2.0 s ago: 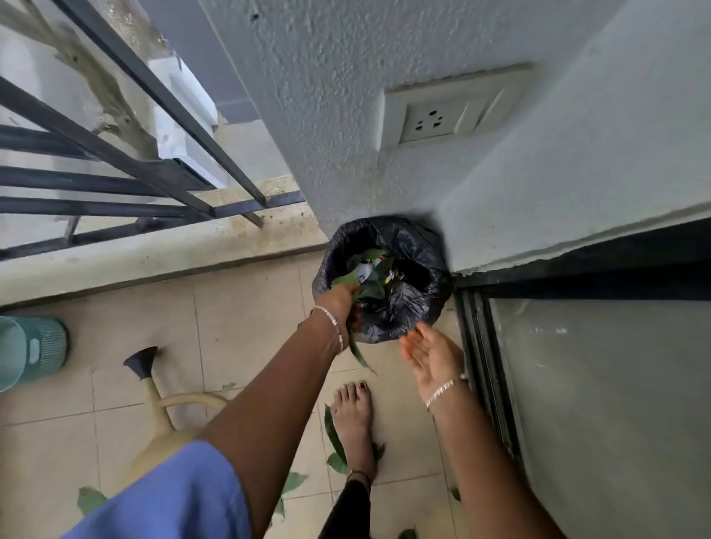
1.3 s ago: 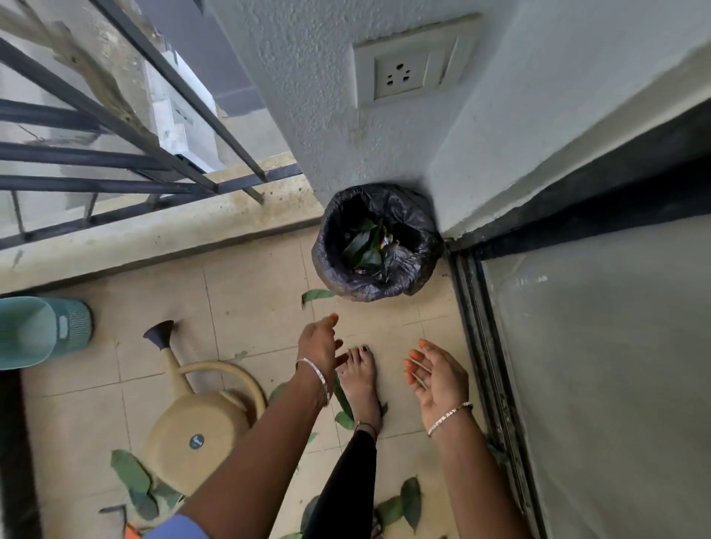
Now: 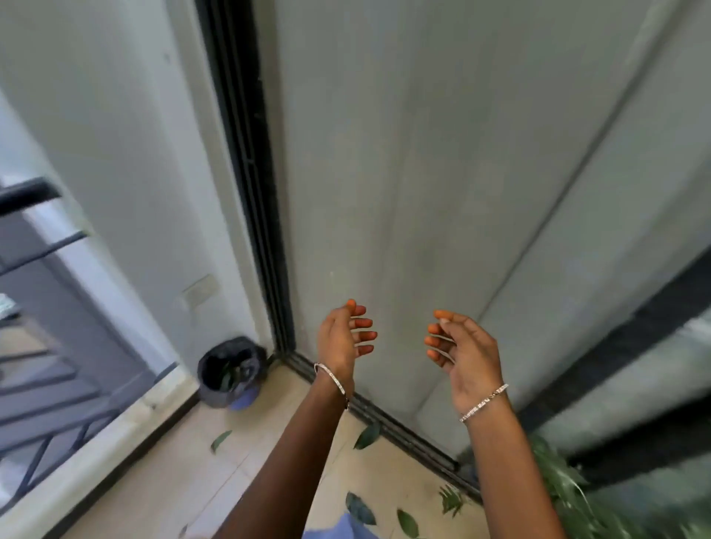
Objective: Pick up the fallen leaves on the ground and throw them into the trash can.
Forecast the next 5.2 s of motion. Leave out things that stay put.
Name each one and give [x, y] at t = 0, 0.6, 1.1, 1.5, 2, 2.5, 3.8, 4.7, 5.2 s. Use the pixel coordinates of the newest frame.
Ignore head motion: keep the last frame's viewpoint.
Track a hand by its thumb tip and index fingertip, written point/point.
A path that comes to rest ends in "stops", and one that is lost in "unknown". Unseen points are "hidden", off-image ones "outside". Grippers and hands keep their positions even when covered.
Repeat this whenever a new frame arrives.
left hand: [352, 304]/[368, 315] outside unknown
right hand: [442, 323]/[436, 315] outside unknown

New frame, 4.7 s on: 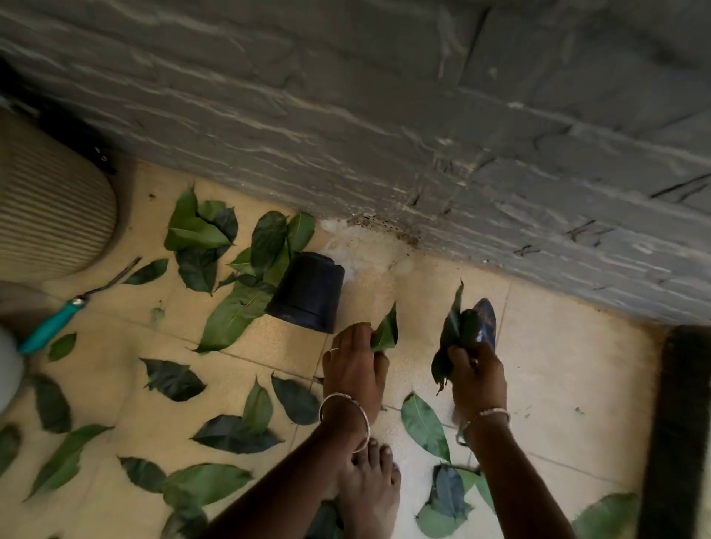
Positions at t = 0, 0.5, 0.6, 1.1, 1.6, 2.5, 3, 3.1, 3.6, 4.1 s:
bunch of green leaves: [384, 331] [244, 306] hidden hidden hidden hidden hidden hidden hidden hidden
bunch of green leaves: [455, 333] [637, 387] hidden hidden hidden hidden hidden hidden hidden hidden
right hand: [457, 350]/[455, 349] outside unknown

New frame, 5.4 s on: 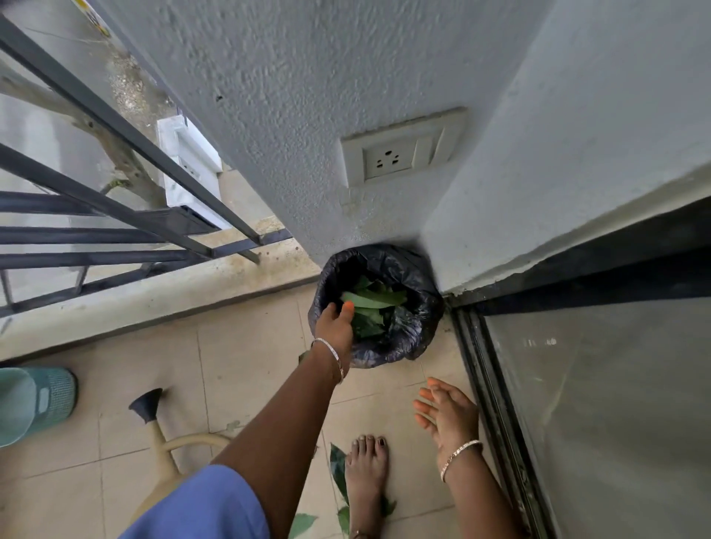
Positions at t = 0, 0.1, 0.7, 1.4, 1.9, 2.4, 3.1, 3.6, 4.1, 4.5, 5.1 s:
left hand: [350, 304]/[341, 306] [350, 320]/[346, 313] outside unknown
right hand: [434, 390]/[426, 383] [435, 393]/[427, 384] outside unknown

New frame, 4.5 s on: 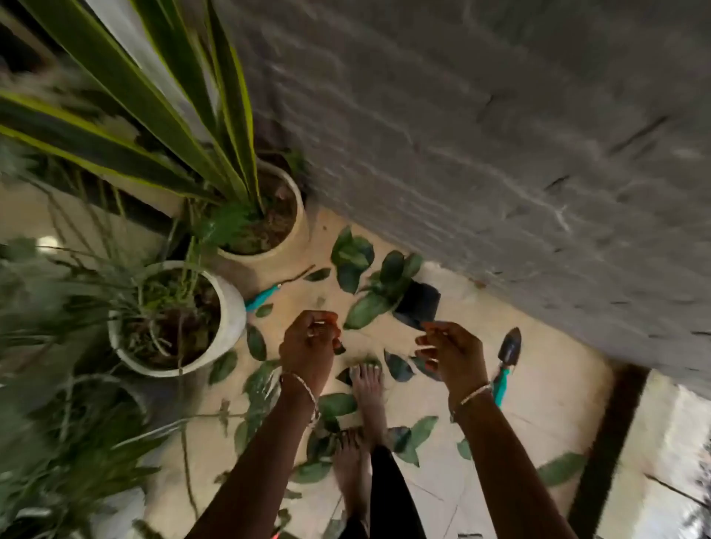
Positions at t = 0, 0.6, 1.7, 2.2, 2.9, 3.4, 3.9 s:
bunch of broad green leaves: [351, 257] [351, 255] [367, 260] [342, 273] [353, 330] [357, 330] hidden
bunch of pointed green leaves: [386, 283] [386, 277] [387, 278] [363, 309] [404, 320] [506, 295] hidden
left hand: [325, 328]/[337, 321] [360, 280]/[335, 263] [366, 276]/[357, 251] [341, 281]/[336, 275] [342, 293]/[348, 303] [345, 271]/[355, 287] unknown
right hand: [434, 337]/[423, 333] [375, 267]/[370, 259] [380, 293]/[394, 258] [367, 318]/[374, 281] [407, 332]/[404, 313] [517, 273]/[514, 288] unknown

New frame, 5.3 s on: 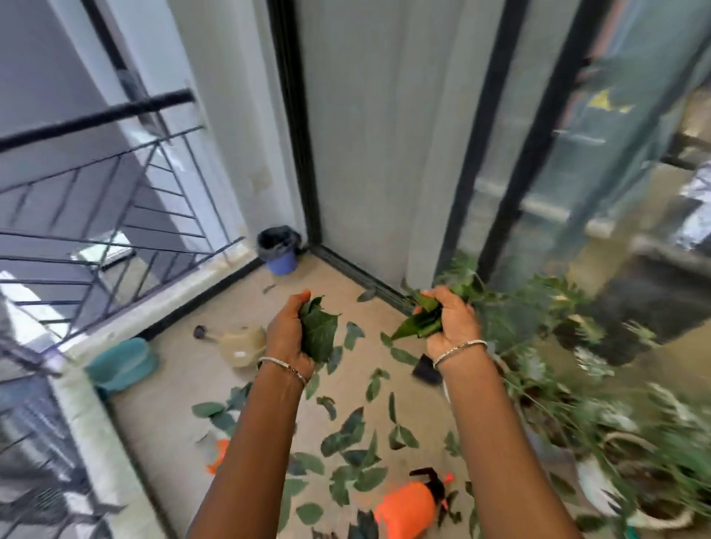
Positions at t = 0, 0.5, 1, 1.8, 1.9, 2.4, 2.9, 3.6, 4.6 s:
bunch of broad green leaves: [318, 330] [264, 288] [275, 224] [266, 209] [266, 213] [276, 246] [276, 250] [275, 254] hidden
bunch of pointed green leaves: [423, 317] [327, 256] [318, 198] [295, 178] [293, 183] [286, 232] [278, 237] [278, 237] hidden
left hand: [313, 296]/[319, 307] [245, 247]/[251, 255] [262, 181]/[267, 184] [252, 175]/[255, 176] [252, 180]/[255, 181] [261, 221]/[264, 222] [264, 228]/[269, 235] [262, 243]/[266, 245] [260, 151]/[264, 151]
right hand: [422, 293]/[436, 288] [313, 236]/[319, 235] [309, 181]/[311, 178] [286, 165]/[287, 164] [283, 169]/[285, 169] [274, 215]/[283, 228] [289, 228]/[288, 229] [277, 250]/[276, 248] [277, 142]/[274, 142]

